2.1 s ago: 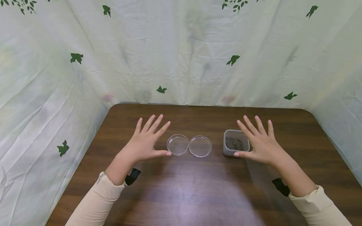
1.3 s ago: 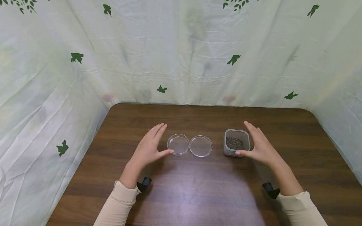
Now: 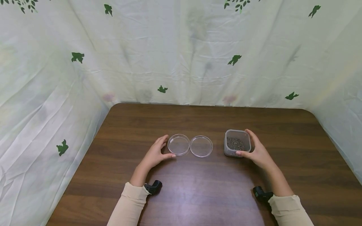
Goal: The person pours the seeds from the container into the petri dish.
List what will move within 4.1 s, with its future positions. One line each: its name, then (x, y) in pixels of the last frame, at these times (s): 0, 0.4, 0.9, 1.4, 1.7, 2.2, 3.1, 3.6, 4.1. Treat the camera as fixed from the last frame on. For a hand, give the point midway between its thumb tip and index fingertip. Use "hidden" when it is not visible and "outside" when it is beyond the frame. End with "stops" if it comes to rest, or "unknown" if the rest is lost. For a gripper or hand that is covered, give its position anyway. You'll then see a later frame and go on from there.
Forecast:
square clear plastic seed container: (237, 143) (237, 143) (237, 143) (236, 140) (232, 137) (221, 135) (202, 131) (197, 132) (196, 132)
right hand: (236, 140) (236, 141) (236, 141) (235, 139) (231, 136) (219, 133) (198, 131) (193, 132) (190, 132)

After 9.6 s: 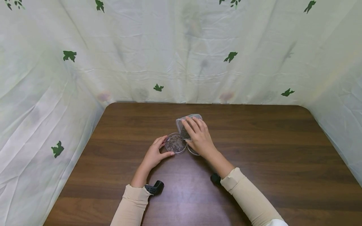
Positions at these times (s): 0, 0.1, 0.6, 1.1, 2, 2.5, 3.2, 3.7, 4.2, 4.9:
square clear plastic seed container: (189, 127) hidden hidden hidden (191, 128) (191, 126) (198, 126) (208, 126) (217, 127) (228, 129)

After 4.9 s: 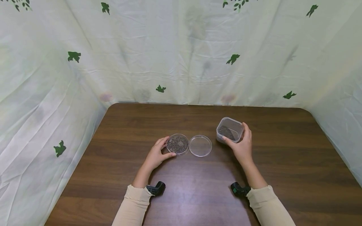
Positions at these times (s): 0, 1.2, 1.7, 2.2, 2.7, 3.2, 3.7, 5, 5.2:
right hand: (228, 130) (234, 130) (232, 129) (219, 134) (208, 140) (202, 144) (201, 145) stops

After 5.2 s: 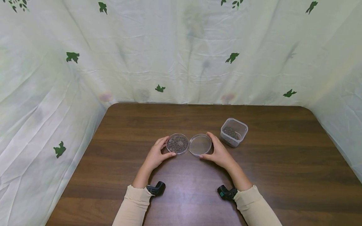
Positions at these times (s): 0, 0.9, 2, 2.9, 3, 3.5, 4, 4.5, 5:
clear round petri dish lid: (200, 144) (196, 143) (193, 142) (189, 139) (189, 139) (186, 139) (182, 140) (181, 141) (178, 142)
right hand: (198, 144) (193, 140) (187, 139) (183, 137) (183, 137) (180, 138) (177, 139) (176, 141) (175, 143)

